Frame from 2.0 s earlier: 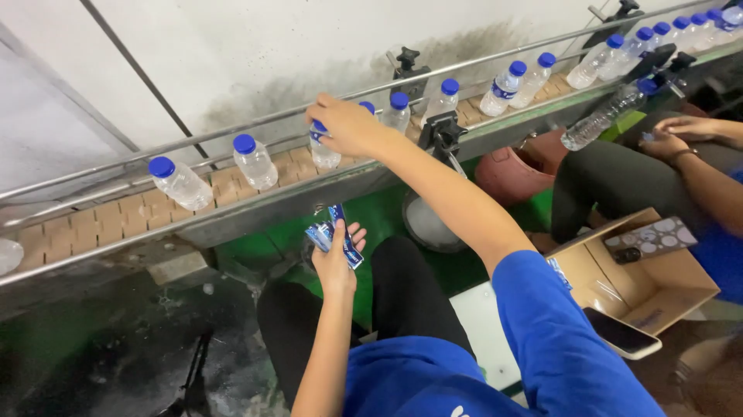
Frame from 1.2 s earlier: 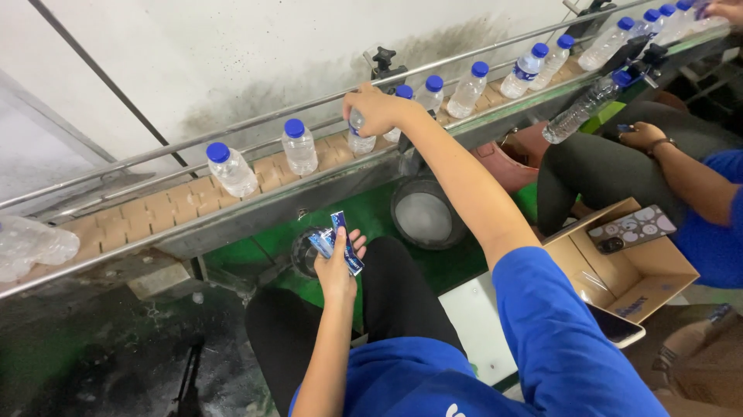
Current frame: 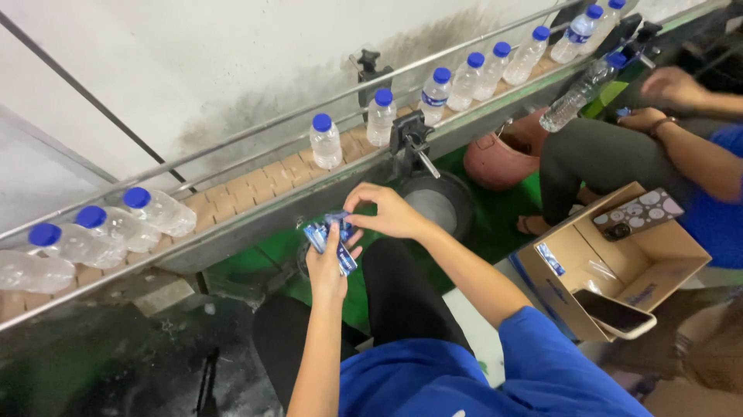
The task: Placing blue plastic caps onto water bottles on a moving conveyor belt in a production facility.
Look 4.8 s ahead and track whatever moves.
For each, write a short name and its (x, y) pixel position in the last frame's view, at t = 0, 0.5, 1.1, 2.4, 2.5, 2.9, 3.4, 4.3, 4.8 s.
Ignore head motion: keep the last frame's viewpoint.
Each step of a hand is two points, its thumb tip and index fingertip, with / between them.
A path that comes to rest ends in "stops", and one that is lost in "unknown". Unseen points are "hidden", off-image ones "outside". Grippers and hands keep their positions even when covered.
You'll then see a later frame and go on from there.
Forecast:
bunch of blue label sleeves: (329, 241) (293, 248) (210, 237) (220, 236) (220, 235) (222, 236) (216, 232) (284, 176) (275, 188)
blue label sleeve: (338, 221) (312, 168) (306, 161) (321, 141) (347, 131) (482, 75) stops
left hand: (337, 220)/(339, 225) (288, 227)/(294, 229) (228, 212)/(209, 225) (239, 214)/(223, 223) (238, 214)/(223, 222) (236, 216)/(224, 224) (234, 213)/(225, 220) (315, 171)/(300, 179) (288, 172)/(293, 179)
right hand: (348, 221)/(349, 213) (321, 177)/(321, 176) (317, 168)/(320, 164) (329, 146)/(311, 122) (316, 156)/(312, 148) (317, 184)/(314, 186) (316, 183)/(314, 183) (301, 188)/(310, 178) (305, 176)/(307, 169)

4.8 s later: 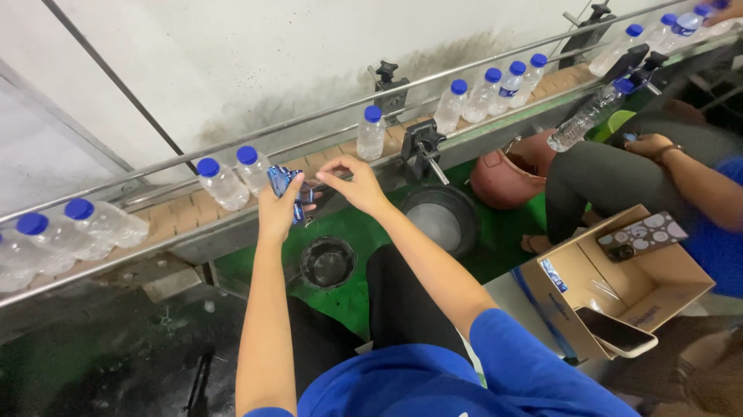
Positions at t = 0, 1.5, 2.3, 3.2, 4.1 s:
bunch of blue label sleeves: (287, 188) (321, 188) (351, 263) (343, 250) (345, 320)
blue label sleeve: hidden (365, 129) (489, 12) stops
blue label sleeve: hidden hidden hidden (364, 238) (397, 104)
left hand: (300, 173)/(305, 180) (323, 193)/(308, 188) (366, 254)/(364, 258) (353, 237)/(360, 239) (359, 310)/(363, 314)
right hand: (317, 178)/(319, 171) (375, 148)/(368, 118) (363, 280)/(368, 262) (369, 244)/(367, 245) (397, 122)/(387, 101)

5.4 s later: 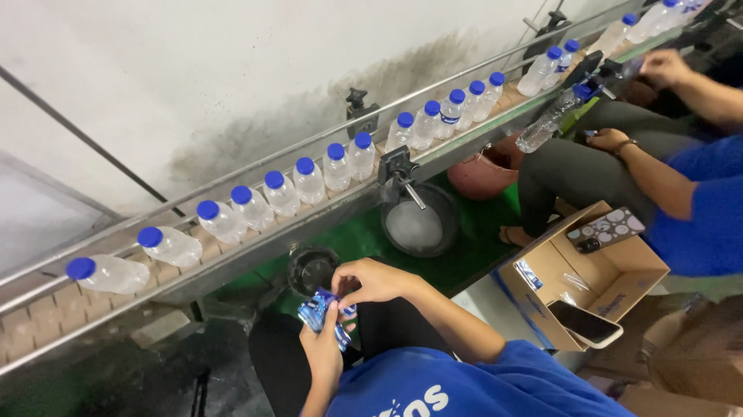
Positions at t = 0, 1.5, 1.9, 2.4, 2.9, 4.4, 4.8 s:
bunch of blue label sleeves: (323, 316) (328, 325) (322, 317) (321, 334) (322, 328) (300, 319) (199, 267)
blue label sleeve: hidden hidden (342, 289) (427, 116) (423, 113) (519, 100) (519, 100)
blue label sleeve: hidden hidden hidden hidden hidden (310, 304) (311, 230)
left hand: (333, 302)/(336, 300) (344, 316)/(344, 315) (328, 298)/(334, 297) (323, 314)/(335, 317) (328, 310)/(338, 312) (314, 311)/(323, 316) (211, 252)/(184, 258)
right hand: (339, 309)/(336, 297) (348, 235)/(344, 226) (335, 289)/(331, 284) (411, 122)/(415, 118) (420, 127)/(416, 110) (319, 287)/(322, 283) (284, 236)/(285, 230)

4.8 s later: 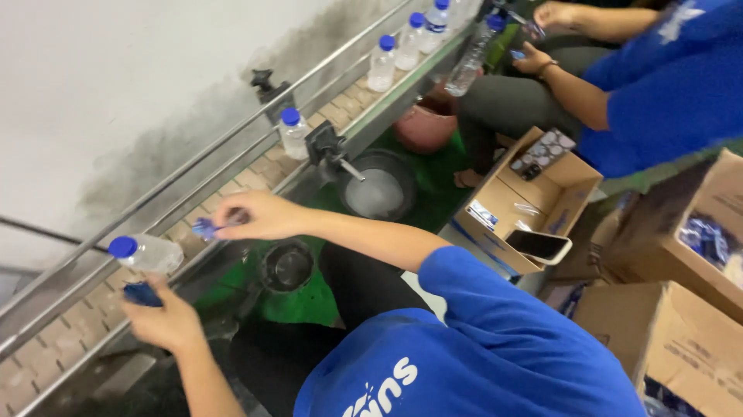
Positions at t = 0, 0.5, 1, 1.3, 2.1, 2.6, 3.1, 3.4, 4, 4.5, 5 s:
bunch of blue label sleeves: (142, 294) (159, 286) (153, 288) (157, 287) (159, 285) (167, 288) (167, 284) (172, 283) (172, 286) (173, 290) (168, 295)
blue label sleeve: (207, 228) (214, 200) (219, 182) (221, 174) (458, 2) stops
left hand: (150, 275)/(121, 290) (163, 276)/(159, 293) (154, 269)/(153, 289) (160, 273)/(152, 284) (163, 276)/(156, 286) (170, 280)/(156, 286) (171, 276)/(162, 282) (171, 274)/(165, 282) (168, 274)/(165, 283) stops
right hand: (218, 237)/(218, 231) (156, 214)/(161, 213) (208, 186)/(167, 170) (233, 174)/(210, 171) (246, 111)/(246, 96) (255, 130)/(255, 124) (257, 126)/(259, 123) (262, 125)/(263, 121) (261, 117)/(260, 115) stops

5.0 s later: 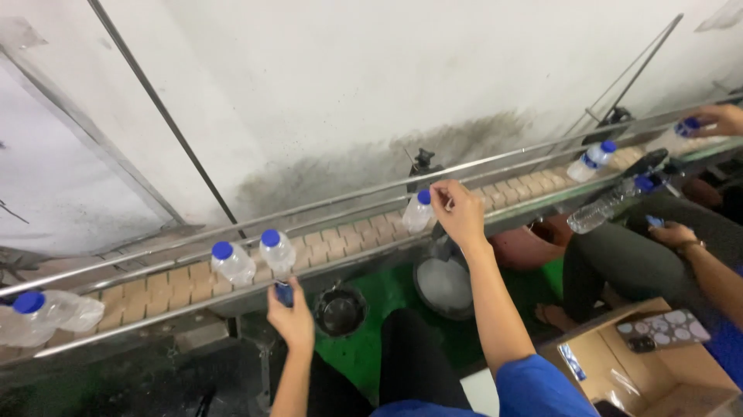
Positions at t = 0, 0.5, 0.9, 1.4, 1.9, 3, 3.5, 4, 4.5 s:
bunch of blue label sleeves: (284, 293) (359, 392) (360, 380) (361, 383) (355, 375) (357, 372) (359, 374) (361, 374) (366, 400)
blue label sleeve: hidden hidden hidden (387, 399) (390, 359) (421, 263) (434, 255) (620, 219) (620, 219)
left hand: (291, 280)/(288, 282) (364, 376)/(366, 374) (371, 369)/(375, 362) (371, 360)/(372, 365) (367, 360)/(368, 359) (371, 357)/(371, 368) (374, 360)/(373, 367) (376, 360)/(379, 378) (376, 365)/(383, 369)
right hand: (434, 192)/(434, 188) (358, 361)/(352, 359) (371, 358)/(368, 360) (368, 376)/(364, 362) (366, 368)/(365, 360) (344, 228)/(347, 225) (374, 232)/(359, 195) (410, 225)/(413, 175) outside/(352, 367)

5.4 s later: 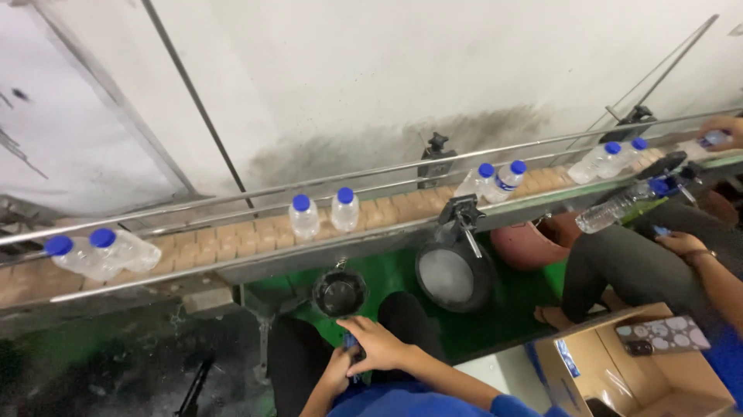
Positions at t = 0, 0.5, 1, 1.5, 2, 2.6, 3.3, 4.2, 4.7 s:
bunch of blue label sleeves: (352, 350) (337, 315) (319, 279) (243, 271) (243, 272) (244, 272) (244, 268) (249, 270) (330, 345)
blue label sleeve: hidden hidden (355, 253) (287, 236) (295, 217) (355, 213) (423, 197) (507, 199) (507, 199)
left hand: (362, 348)/(362, 351) (350, 300)/(352, 299) (333, 259)/(329, 266) (269, 247)/(257, 261) (270, 248)/(258, 264) (265, 245)/(254, 264) (265, 243)/(256, 262) (273, 247)/(260, 263) (336, 335)/(333, 330)
right hand: (347, 376)/(335, 321) (351, 307)/(353, 303) (339, 245)/(344, 243) (264, 224)/(269, 213) (296, 226)/(286, 201) (350, 224)/(331, 195) (398, 213)/(385, 187) (368, 244)/(363, 243) (361, 310)/(360, 311)

